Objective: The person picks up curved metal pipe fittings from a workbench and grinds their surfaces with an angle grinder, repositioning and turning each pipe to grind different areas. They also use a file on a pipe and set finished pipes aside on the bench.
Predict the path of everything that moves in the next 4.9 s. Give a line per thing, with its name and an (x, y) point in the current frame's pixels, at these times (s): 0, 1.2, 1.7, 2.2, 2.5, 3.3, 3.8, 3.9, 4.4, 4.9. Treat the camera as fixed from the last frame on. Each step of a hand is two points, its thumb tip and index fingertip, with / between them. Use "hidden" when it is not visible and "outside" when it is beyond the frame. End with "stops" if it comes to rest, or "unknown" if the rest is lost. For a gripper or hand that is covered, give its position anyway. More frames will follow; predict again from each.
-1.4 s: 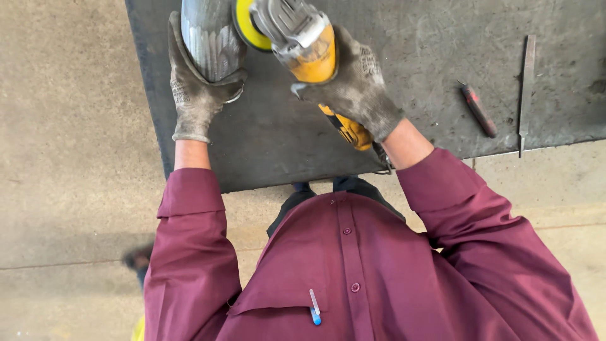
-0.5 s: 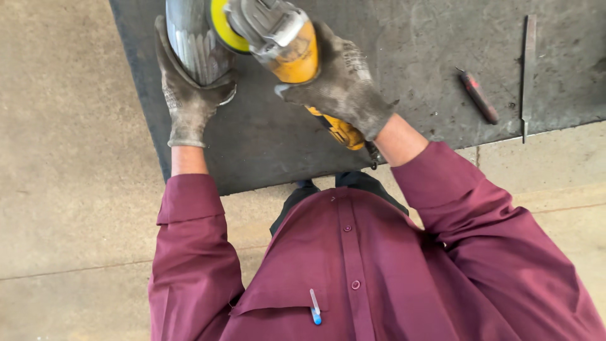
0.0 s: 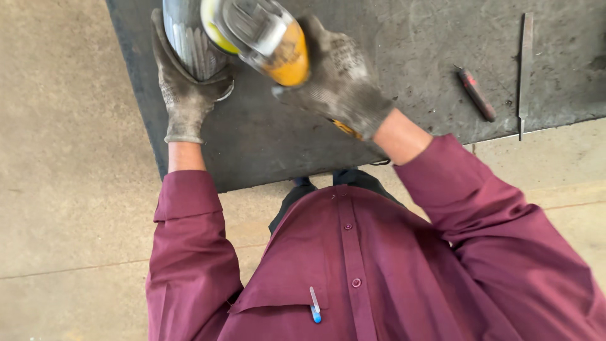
yellow angle grinder: (289, 64) (310, 41) (365, 56) (520, 96) (565, 123) outside (601, 33) (600, 23) outside outside
curved steel pipe: (192, 36) (192, 27) outside (283, 35) (283, 35) (283, 35) (283, 35) (283, 35) (226, 8) outside
red-handled deburring tool: (475, 95) (475, 95) (475, 95) (475, 95) (475, 95) (475, 95) (475, 95) (475, 95) (475, 95) (522, 70)
left hand: (231, 72)/(155, 18) (226, 76)/(148, 18) (227, 67)/(142, 4) (414, 174)/(452, 126) (470, 183)/(498, 179) (547, 185)/(536, 140) (382, 157)/(377, 130) (344, 154)/(325, 139) (230, 35)/outside (311, 46)/outside
right hand: (281, 93)/(298, 31) (288, 68)/(312, 2) (345, 58)/(348, 25) (545, 88)/(513, 62) (598, 126)/(554, 94) (572, 117)/(599, 93) (572, 62)/(596, 45) (572, 52)/(594, 33) (565, 70)/outside (509, 69)/(531, 63)

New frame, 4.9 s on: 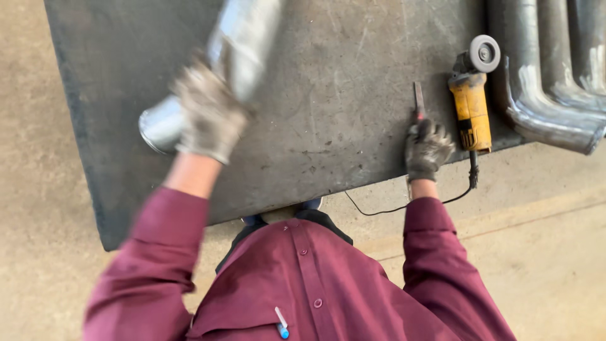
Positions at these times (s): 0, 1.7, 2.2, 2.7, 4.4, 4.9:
curved steel pipe: (237, 52) (281, 137) (279, 145) (269, 148) (266, 136) (272, 127)
red-handled deburring tool: (420, 125) hidden (433, 133) stops
left hand: (253, 103)/(221, 44) (228, 223)/(228, 194) (242, 220)/(235, 199) (291, 144)/(293, 117) (199, 286)/(155, 305) (197, 275)/(160, 305)

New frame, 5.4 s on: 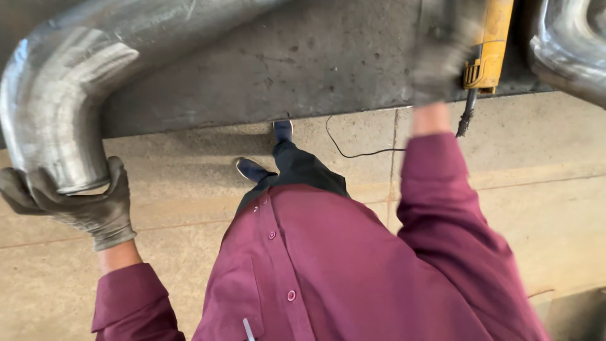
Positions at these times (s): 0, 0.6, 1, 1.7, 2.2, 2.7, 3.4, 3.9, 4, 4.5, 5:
yellow angle grinder: (492, 38) (494, 10) (502, 40) (462, 157) (456, 108) (345, 80) (322, 67) (300, 52) (310, 80) (296, 76) (290, 76)
curved steel pipe: (170, 24) (215, 4) (215, 4) (215, 4) (215, 4) (213, 19) (192, 32) (176, 37) (174, 39) (156, 41) (142, 41)
left hand: (117, 167)/(31, 169) (319, 136)/(309, 98) (434, 117)/(414, 64) (352, 180)/(376, 152) (358, 124)/(347, 104) (115, 128)/(4, 57) (106, 128)/(2, 61) (99, 131)/outside (98, 132)/outside (97, 134)/outside (96, 128)/(1, 59)
right hand: outside (467, 21)/(477, 9) (490, 46)/(500, 30) (465, 183)/(485, 108) (423, 102)/(479, 85) (320, 103)/(355, 39) (301, 98)/(311, 37) (285, 79)/(300, 20) (292, 104)/(320, 46) (279, 96)/(308, 45) (276, 98)/(308, 49)

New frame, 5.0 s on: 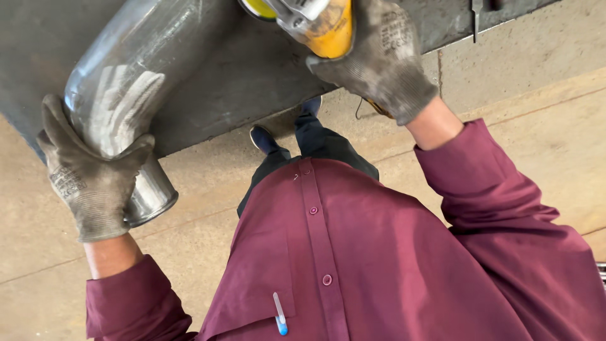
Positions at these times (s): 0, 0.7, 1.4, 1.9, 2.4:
yellow angle grinder: (331, 36) (344, 36) (358, 36) (344, 39) (322, 33)
curved steel pipe: (161, 38) (157, 42) (162, 43) (159, 50) (149, 48)
left hand: (151, 147)/(51, 103) (151, 142)/(57, 96) (162, 140)/(63, 94) (158, 141)/(64, 91) (140, 139)/(63, 82)

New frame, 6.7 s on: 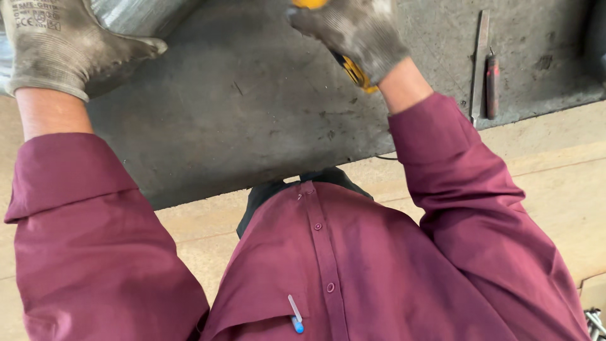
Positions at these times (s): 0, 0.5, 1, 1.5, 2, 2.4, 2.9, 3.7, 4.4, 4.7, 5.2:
yellow angle grinder: hidden (294, 5) (381, 61) (541, 114) (575, 123) (548, 81) (558, 53) (561, 43) (572, 49) stops
curved steel pipe: (142, 14) (139, 3) outside outside outside outside outside outside (272, 23) (280, 24) (153, 50)
left hand: (158, 48)/(86, 10) (149, 44)/outside unknown

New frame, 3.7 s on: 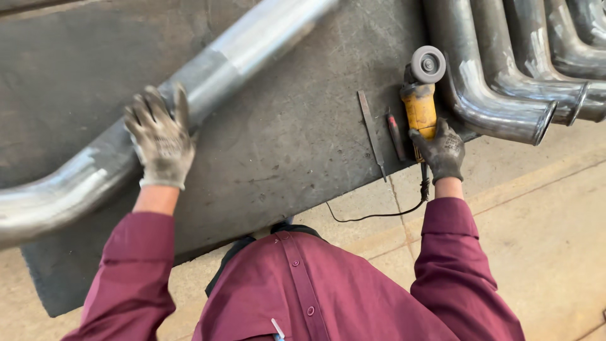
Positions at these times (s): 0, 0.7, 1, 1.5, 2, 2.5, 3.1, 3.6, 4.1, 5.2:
curved steel pipe: (204, 83) (209, 124) (207, 125) (101, 157) (156, 151) (231, 143) (218, 117) (246, 121) (296, 140) (330, 149)
left hand: (197, 134)/(178, 84) (105, 259)/(46, 239) (69, 298)/(8, 292) unknown
right hand: (410, 132)/(439, 118) (302, 106)/(323, 68) (280, 108)/(253, 54) (183, 169)/(171, 114) (395, 155)/(400, 156) (391, 189)/(389, 190) (372, 194)/(379, 186) (373, 210)/(370, 203) (364, 203)/(353, 195) (391, 196)/(403, 174)

